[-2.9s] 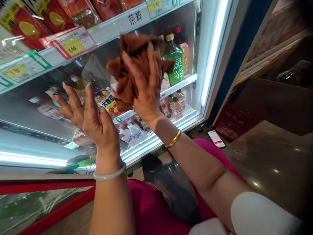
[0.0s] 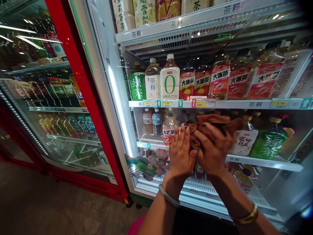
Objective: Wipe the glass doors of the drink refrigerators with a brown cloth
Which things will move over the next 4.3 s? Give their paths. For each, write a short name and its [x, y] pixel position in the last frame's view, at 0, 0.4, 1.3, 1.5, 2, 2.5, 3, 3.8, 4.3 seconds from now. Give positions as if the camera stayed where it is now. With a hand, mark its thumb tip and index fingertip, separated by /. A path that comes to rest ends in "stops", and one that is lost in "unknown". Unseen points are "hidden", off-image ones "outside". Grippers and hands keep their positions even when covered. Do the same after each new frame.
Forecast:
brown cloth: [211, 129] [200, 124] [162, 120] [152, 129] [141, 126] [141, 122] [152, 131] [202, 126] [227, 130]
left hand: [196, 149]/[187, 129] [181, 144]/[170, 125] [148, 143]/[138, 126] [144, 146]/[134, 126] [133, 145]/[124, 127] [133, 145]/[125, 126] [141, 147]/[130, 126] [183, 151]/[171, 127] [203, 154]/[191, 127]
right hand: [198, 141]/[196, 132] [189, 136]/[186, 129] [152, 134]/[149, 130] [145, 141]/[144, 141] [135, 141]/[132, 139] [134, 142]/[131, 138] [151, 144]/[142, 142] [189, 135]/[194, 121] [211, 138]/[223, 124]

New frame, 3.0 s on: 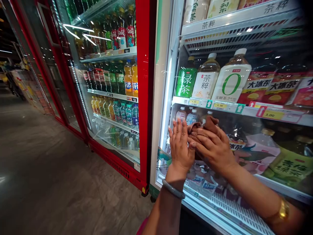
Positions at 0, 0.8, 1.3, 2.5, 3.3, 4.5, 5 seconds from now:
brown cloth: [204, 131] [291, 141] outside outside outside outside outside
left hand: [197, 145]/[184, 120] [254, 165]/[238, 132] [290, 179]/[273, 139] outside outside outside outside
right hand: [199, 143]/[191, 139] [255, 147]/[284, 132] [295, 160]/outside [311, 180]/outside outside outside outside

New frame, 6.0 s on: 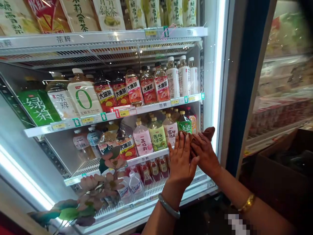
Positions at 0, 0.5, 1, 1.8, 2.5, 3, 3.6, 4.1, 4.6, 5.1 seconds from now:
brown cloth: [200, 140] [203, 142] [196, 143] [179, 137] [155, 160] [142, 156] [123, 153] [113, 160] [108, 157] [109, 159]
left hand: [196, 156]/[187, 136] [196, 160]/[188, 140] [194, 161]/[186, 141] [171, 168]/[162, 149] [142, 178]/[131, 159] [123, 182]/[110, 163] [98, 188]/[81, 169] [82, 193]/[65, 173] [69, 200]/[48, 179] [74, 194]/[49, 179]
right hand: [193, 147]/[190, 139] [196, 146]/[193, 139] [191, 152]/[186, 145] [173, 149]/[173, 138] [148, 174]/[142, 170] [132, 171]/[127, 165] [115, 166]/[105, 157] [104, 176]/[91, 172] [103, 171]/[95, 162] [97, 178]/[91, 172]

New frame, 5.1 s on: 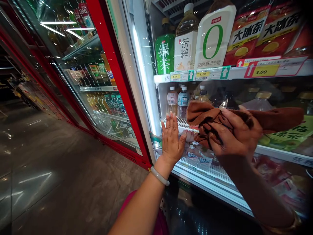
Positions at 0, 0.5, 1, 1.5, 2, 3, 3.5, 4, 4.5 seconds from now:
brown cloth: [227, 123] [212, 119] [185, 112] [159, 115] [184, 142] [301, 157] outside outside outside
left hand: [187, 136]/[174, 115] [183, 134]/[171, 112] [169, 128]/[157, 107] [160, 125]/[149, 105] [171, 128]/[160, 107] [261, 167]/[257, 133] [284, 168]/[280, 135] outside outside
right hand: [204, 134]/[203, 126] [191, 134]/[187, 124] [172, 127]/[168, 123] [156, 127]/[150, 125] [184, 145]/[177, 144] [267, 163]/[263, 154] [291, 169]/[294, 162] outside outside

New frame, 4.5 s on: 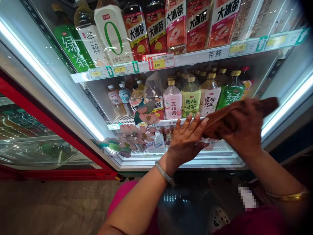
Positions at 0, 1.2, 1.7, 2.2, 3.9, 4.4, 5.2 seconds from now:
brown cloth: [234, 119] [247, 114] [247, 102] [237, 110] [280, 89] outside outside
left hand: [206, 141]/[204, 120] [218, 138]/[224, 124] [211, 133]/[224, 116] [207, 134]/[208, 116] [205, 116]/[207, 94] [239, 92]/[261, 51] [275, 63]/[302, 0]
right hand: [213, 127]/[226, 112] [230, 128]/[240, 112] [218, 119]/[225, 107] [214, 125]/[221, 114] [252, 97]/[282, 73] [282, 60]/outside [282, 59]/[294, 32]

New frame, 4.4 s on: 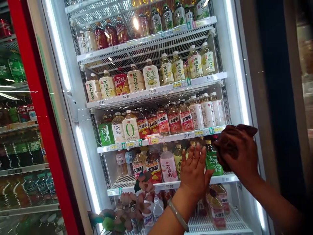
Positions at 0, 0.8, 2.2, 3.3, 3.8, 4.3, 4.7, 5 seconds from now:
brown cloth: [232, 144] [231, 145] [205, 131] [179, 127] [171, 131] [169, 133] [159, 123] [158, 119]
left hand: [207, 168]/[204, 148] [214, 155]/[208, 135] [189, 128]/[186, 111] [161, 135]/[157, 119] [155, 136]/[151, 120] [155, 139]/[151, 123] [154, 141]/[151, 126] [141, 140]/[136, 125]
right hand: [221, 148]/[223, 134] [220, 149]/[215, 140] [199, 139]/[192, 132] [173, 138]/[167, 136] [166, 146]/[160, 140] [164, 144]/[159, 142] [153, 134]/[152, 127] [151, 127]/[150, 121]

